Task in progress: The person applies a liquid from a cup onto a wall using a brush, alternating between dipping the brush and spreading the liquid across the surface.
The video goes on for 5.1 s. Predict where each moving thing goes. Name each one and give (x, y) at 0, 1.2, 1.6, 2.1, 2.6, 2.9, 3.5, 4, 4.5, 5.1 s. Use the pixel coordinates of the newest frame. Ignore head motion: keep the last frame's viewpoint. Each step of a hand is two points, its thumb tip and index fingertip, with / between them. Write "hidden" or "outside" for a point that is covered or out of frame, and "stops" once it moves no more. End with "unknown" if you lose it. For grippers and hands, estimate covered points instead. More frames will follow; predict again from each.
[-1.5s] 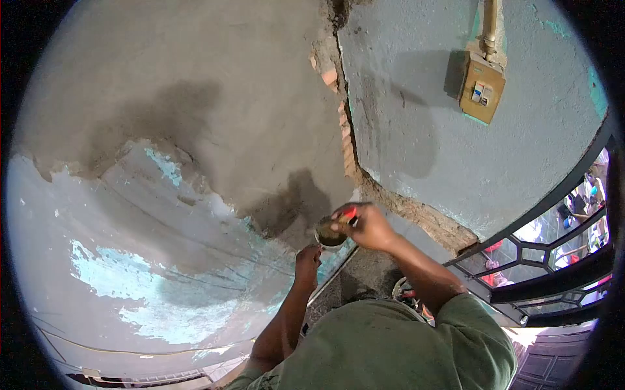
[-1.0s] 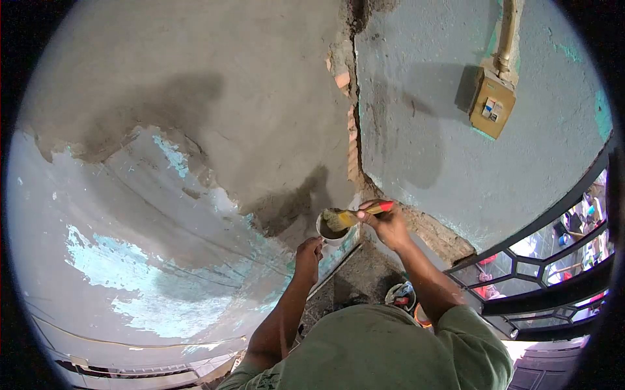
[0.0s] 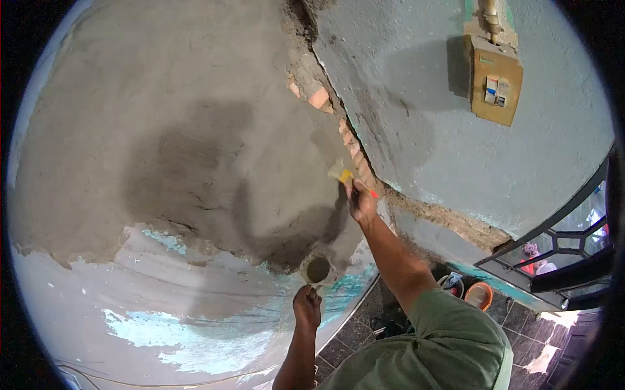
white cup with handle: (318, 270) (307, 313) (309, 314) (311, 315) stops
paintbrush with red-tipped handle: (353, 181) (350, 135) (319, 200) (327, 121) (303, 139) (310, 139) (324, 111) (328, 122) (319, 128) (348, 147)
left hand: (308, 286)/(307, 295) (298, 327)/(300, 333) (300, 328)/(301, 334) (301, 330)/(303, 335) (304, 326)/(305, 332) (304, 325)/(305, 330) (304, 326)/(305, 334) stops
right hand: (357, 181)/(354, 178) (351, 140)/(355, 136) (325, 216)/(323, 206) (326, 134)/(330, 121) (308, 152)/(300, 137) (318, 149)/(308, 135) (335, 108)/(330, 109) (328, 128)/(329, 124) (322, 134)/(325, 128) (355, 143)/(354, 143)

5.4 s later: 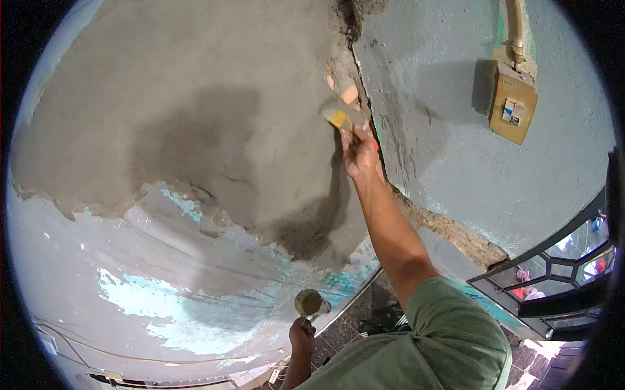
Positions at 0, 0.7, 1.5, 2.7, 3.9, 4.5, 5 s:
white cup with handle: (311, 303) (308, 306) (303, 301) (316, 257) (295, 298) (288, 305) (293, 303)
paintbrush with red-tipped handle: (348, 125) (307, 226) (311, 259) (343, 248) (325, 211) (327, 242) (321, 245)
left hand: (300, 319)/(303, 322) (300, 321)/(302, 324) (295, 316)/(298, 322) (309, 271)/(308, 280) (287, 314)/(289, 321) (280, 321)/(282, 327) (285, 320)/(288, 324)
right hand: (359, 129)/(353, 127) (310, 229)/(309, 226) (311, 259)/(314, 257) (354, 240)/(353, 242) (335, 215)/(331, 211) (334, 241)/(333, 240) (329, 248)/(329, 244)

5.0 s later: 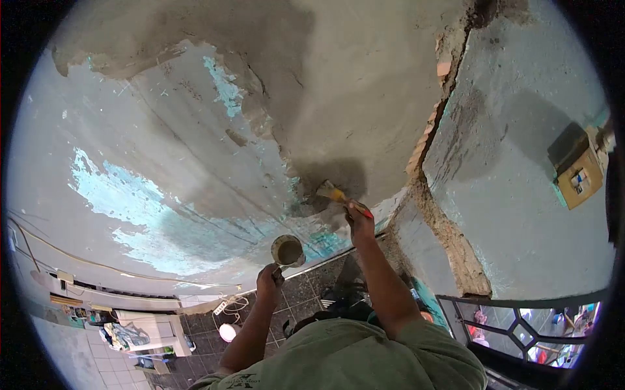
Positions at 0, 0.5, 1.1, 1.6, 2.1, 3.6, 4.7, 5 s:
white cup with handle: (288, 252) (295, 251) (312, 250) (317, 271) (300, 309) (282, 325) (273, 327) (274, 326)
paintbrush with red-tipped handle: (344, 200) (354, 218) (415, 311) (400, 315) hidden (370, 377) (377, 377) (383, 368)
left hand: (273, 267)/(274, 273) (281, 266)/(285, 268) (296, 251)/(304, 253) (305, 277)/(306, 280) (290, 314)/(289, 317) (272, 329)/(272, 333) (266, 332)/(267, 334) (267, 332)/(268, 334)
right hand: (352, 207)/(351, 202) (362, 221)/(360, 218) (416, 309)/(417, 310) (400, 318)/(401, 320) (374, 371)/(379, 372) (366, 381)/(367, 382) (376, 381)/(375, 382) (379, 372)/(379, 374)

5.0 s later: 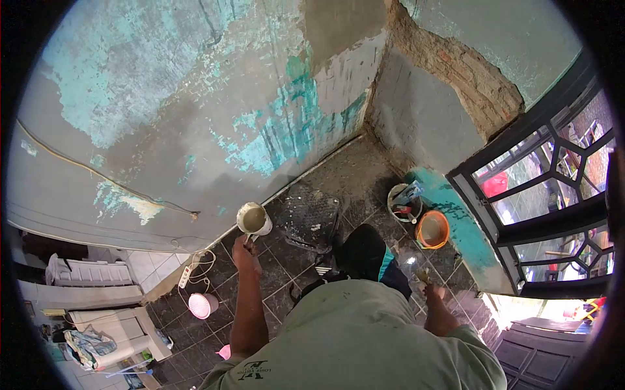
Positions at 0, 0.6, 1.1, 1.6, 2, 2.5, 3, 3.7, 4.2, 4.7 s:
white cup with handle: (254, 219) (261, 209) (285, 193) (351, 145) (384, 105) (405, 88) (401, 68) (358, 55) (320, 86) (321, 103)
paintbrush with red-tipped handle: (426, 280) (409, 271) (421, 204) (379, 120) (411, 86) (430, 71) (435, 53) outside outside outside
left hand: (243, 236)/(245, 240) (249, 226)/(250, 232) (270, 209)/(271, 215) (336, 156)/(336, 166) (375, 114)/(375, 123) (396, 92)/(395, 100) (393, 75)/(392, 81) (348, 61)/(347, 70) (314, 95)/(315, 104) (312, 117)/(316, 119)
right hand: (423, 288)/(423, 291) (409, 279)/(411, 282) (430, 203)/(426, 209) (381, 114)/(384, 116) (413, 81)/(413, 83) (434, 73)/(428, 70) (444, 58)/(439, 55) outside outside outside

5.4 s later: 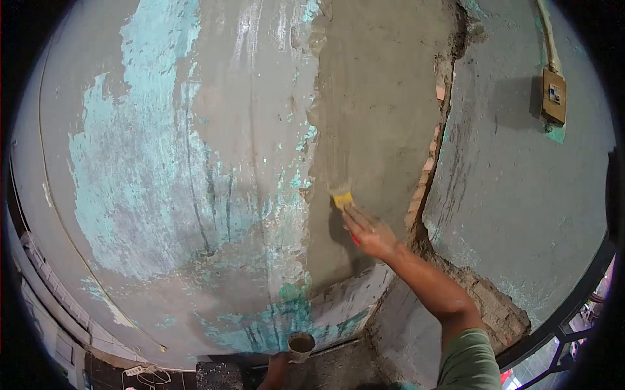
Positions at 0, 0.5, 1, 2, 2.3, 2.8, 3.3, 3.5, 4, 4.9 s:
white cup with handle: (301, 346) (304, 347) (305, 351) (307, 353) (302, 351) (297, 342) (310, 329) (317, 321) (337, 296) (310, 325)
paintbrush with red-tipped handle: (347, 211) (333, 146) (332, 165) (335, 218) (329, 137) (332, 284) (319, 316) (343, 307) (407, 179) (422, 157)
left hand: (287, 358)/(289, 357) (292, 364)/(293, 361) (294, 364)/(297, 364) (293, 368)/(294, 363) (289, 364)/(291, 363) (282, 345)/(278, 352) (296, 332)/(289, 337) (303, 325)/(297, 331) (322, 305)/(318, 314) (296, 335)/(296, 340)
right hand: (353, 228)/(346, 212) (332, 163)/(332, 144) (334, 167)/(335, 162) (342, 222)/(334, 214) (332, 158)/(328, 141) (334, 289)/(336, 288) (316, 312)/(324, 315) (354, 297)/(353, 303) (418, 176)/(414, 176) (426, 155)/(426, 157)

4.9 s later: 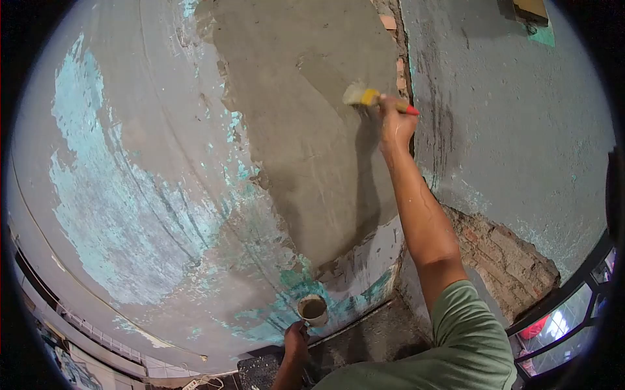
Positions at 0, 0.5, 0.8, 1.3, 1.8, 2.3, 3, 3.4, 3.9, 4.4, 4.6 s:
white cup with handle: (312, 310) (316, 312) (322, 310) (325, 311) (331, 313) (335, 313) (332, 319) (334, 314) (343, 301) (322, 285) (310, 289)
paintbrush with red-tipped handle: (379, 99) (377, 96) (362, 117) (347, 91) (381, 96) (387, 87) (395, 144) (391, 247) (357, 287) (330, 193) (329, 162)
left hand: (300, 322)/(301, 328) (303, 322)/(303, 329) (309, 320)/(309, 326) (312, 322)/(310, 327) (317, 323)/(316, 330) (322, 324)/(319, 331) (318, 329)/(318, 335) (321, 324)/(322, 330) (328, 310)/(325, 317) (308, 296)/(305, 305) (297, 300)/(295, 309)
right hand: (382, 96)/(384, 98) (379, 94)/(381, 97) (366, 114)/(369, 115) (352, 91)/(352, 90) (379, 105)/(382, 93) (398, 87)/(392, 87) (404, 147)/(400, 146) (398, 238)/(397, 241) (358, 284)/(360, 281) (339, 191)/(341, 188) (334, 161)/(337, 159)

